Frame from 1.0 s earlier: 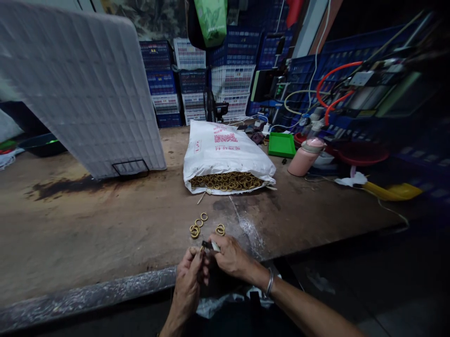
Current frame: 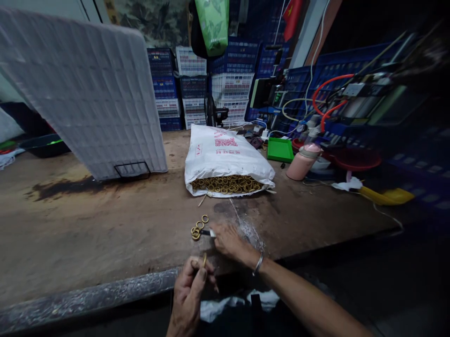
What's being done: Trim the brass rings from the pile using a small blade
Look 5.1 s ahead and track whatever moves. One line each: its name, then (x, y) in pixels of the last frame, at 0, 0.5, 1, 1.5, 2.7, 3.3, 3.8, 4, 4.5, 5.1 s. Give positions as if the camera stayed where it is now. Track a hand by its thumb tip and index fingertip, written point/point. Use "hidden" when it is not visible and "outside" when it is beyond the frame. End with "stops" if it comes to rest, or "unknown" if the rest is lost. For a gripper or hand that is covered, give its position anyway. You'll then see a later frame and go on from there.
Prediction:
small blade with white handle: (209, 233) (204, 215) (211, 230) (210, 238) (205, 248) (199, 218) (203, 221) (207, 230) (221, 234) (220, 240)
brass ring: (205, 260) (193, 253) hidden hidden hidden (191, 274) hidden hidden hidden hidden
brass ring: (205, 219) (203, 228) (202, 238) (203, 247) (199, 249) (195, 258) hidden hidden hidden hidden
brass ring: (200, 225) (200, 225) (200, 225) (200, 225) (200, 225) (200, 233) (201, 241) (201, 245) (210, 246) (207, 249)
left hand: (204, 265)/(208, 271) (190, 256)/(193, 251) (200, 246)/(198, 241) (205, 251)/(205, 250) (200, 251)/(201, 261) (192, 253)/(196, 253) (194, 246)/(191, 240) (198, 246)/(196, 240) (209, 249)/(207, 248) (211, 247)/(212, 260)
right hand: (218, 239)/(212, 234) (206, 221)/(204, 216) (203, 233)/(205, 235) (203, 240)/(209, 248) (214, 250)/(207, 245) (201, 223)/(203, 220) (203, 228)/(202, 228) (204, 243)/(204, 242) (214, 239)/(215, 246) (214, 242)/(215, 248)

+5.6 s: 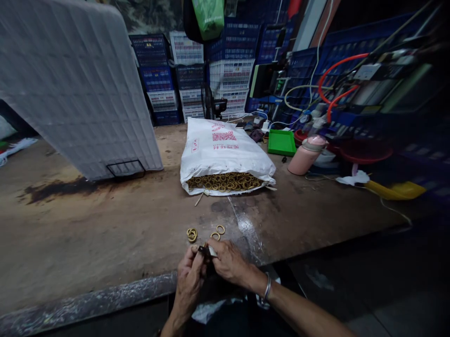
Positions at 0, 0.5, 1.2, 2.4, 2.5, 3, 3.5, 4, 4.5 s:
small blade with white handle: (209, 251) (207, 252) (222, 222) (209, 241) (209, 239) (211, 245) (206, 250) (213, 232) (213, 232)
brass ring: (201, 249) (199, 251) (193, 256) hidden hidden hidden hidden hidden hidden
brass ring: (221, 229) (221, 229) (220, 230) (202, 251) (200, 251) (201, 248) (201, 249) (207, 254) (196, 256)
left hand: (202, 250)/(203, 254) (202, 254)/(202, 261) (192, 253)/(196, 256) (203, 253)/(202, 255) (202, 251)/(203, 259) (202, 249)/(204, 254) (203, 250)/(203, 255) (205, 253)/(204, 265) (194, 251)/(197, 250)
right hand: (217, 257)/(209, 255) (217, 259)/(208, 256) (225, 228)/(225, 225) (203, 244)/(208, 253) (204, 243)/(208, 251) (215, 249)/(210, 251) (216, 255)/(208, 252) (225, 240)/(218, 235) (216, 238)/(216, 234)

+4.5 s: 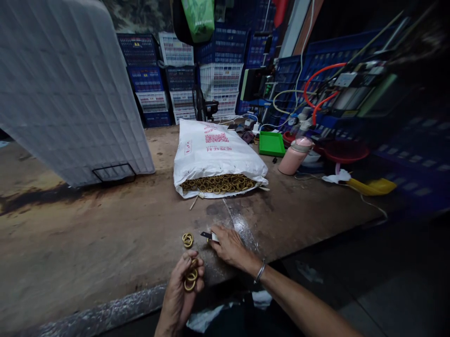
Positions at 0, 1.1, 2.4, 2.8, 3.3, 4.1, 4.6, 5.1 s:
small blade with white handle: (210, 236) (209, 246) (204, 261) (213, 239) (203, 261) (197, 232) (189, 228) (196, 228)
brass ring: hidden (200, 256) (198, 262) (199, 262) (195, 264) (187, 276) hidden hidden
left hand: (191, 257)/(194, 257) (200, 254)/(200, 263) (201, 262)/(200, 266) (199, 264)/(200, 270) (196, 264)/(196, 270) (184, 266)/(191, 272) (180, 266)/(181, 267) (179, 262)/(181, 261)
right hand: (213, 242)/(212, 237) (201, 248)/(208, 257) (214, 265)/(206, 258) (223, 251)/(215, 244) (215, 268)/(204, 262) (203, 238)/(198, 234) (197, 232)/(193, 231) (203, 235)/(197, 227)

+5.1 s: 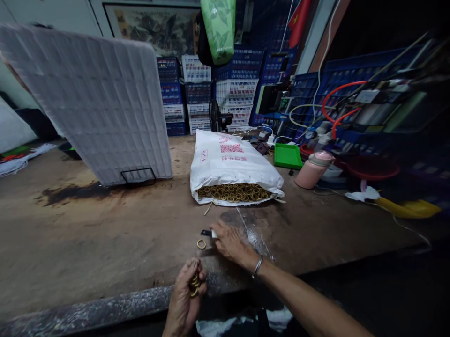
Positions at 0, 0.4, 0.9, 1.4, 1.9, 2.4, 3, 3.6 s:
small blade with white handle: (209, 233) (198, 247) (209, 242) (212, 250) (210, 252) (217, 254) (227, 257) (226, 254)
brass ring: (201, 244) (200, 250) (199, 257) (203, 267) (204, 275) (209, 273) (218, 267) (219, 268)
left hand: (195, 262)/(195, 262) (181, 260)/(183, 265) (196, 253)/(199, 252) (204, 265)/(205, 270) (204, 272)/(209, 282) (208, 278)/(212, 282) (221, 269)/(221, 280) (220, 270)/(220, 282)
right hand: (216, 240)/(210, 232) (209, 246)/(201, 243) (200, 251)/(205, 256) (204, 260)/(209, 262) (203, 263)/(210, 282) (208, 261)/(210, 279) (218, 261)/(219, 270) (218, 259)/(221, 273)

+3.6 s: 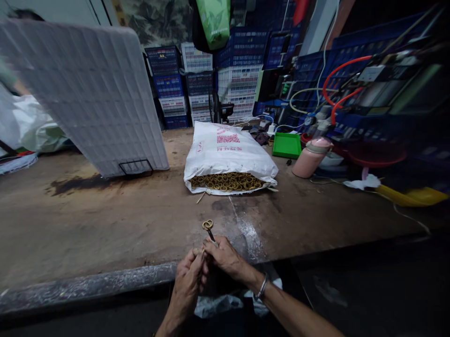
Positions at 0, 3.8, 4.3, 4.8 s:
small blade with white handle: (212, 238) hidden (218, 227) (215, 226)
brass ring: (209, 224) hidden (206, 230) (204, 235)

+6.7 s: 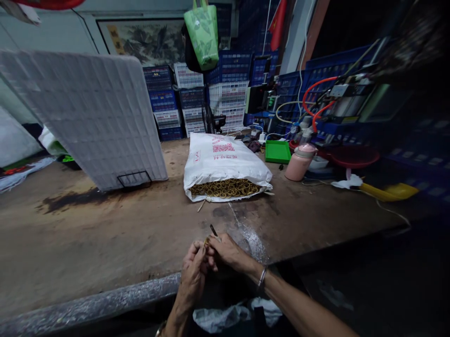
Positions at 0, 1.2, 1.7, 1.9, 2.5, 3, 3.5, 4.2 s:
small blade with white handle: (214, 231) (214, 242) (210, 241) (214, 231) (215, 228) (208, 239) (206, 240) (208, 244)
brass ring: (207, 243) (204, 247) (205, 242) (207, 241) (207, 234) (203, 237) stops
right hand: (207, 238)/(209, 251) (205, 243)/(204, 247) (211, 244)/(207, 245) (207, 234)/(208, 240) (210, 230)/(209, 236) (216, 243)/(209, 243) (214, 243)/(208, 242) (213, 246)/(209, 244)

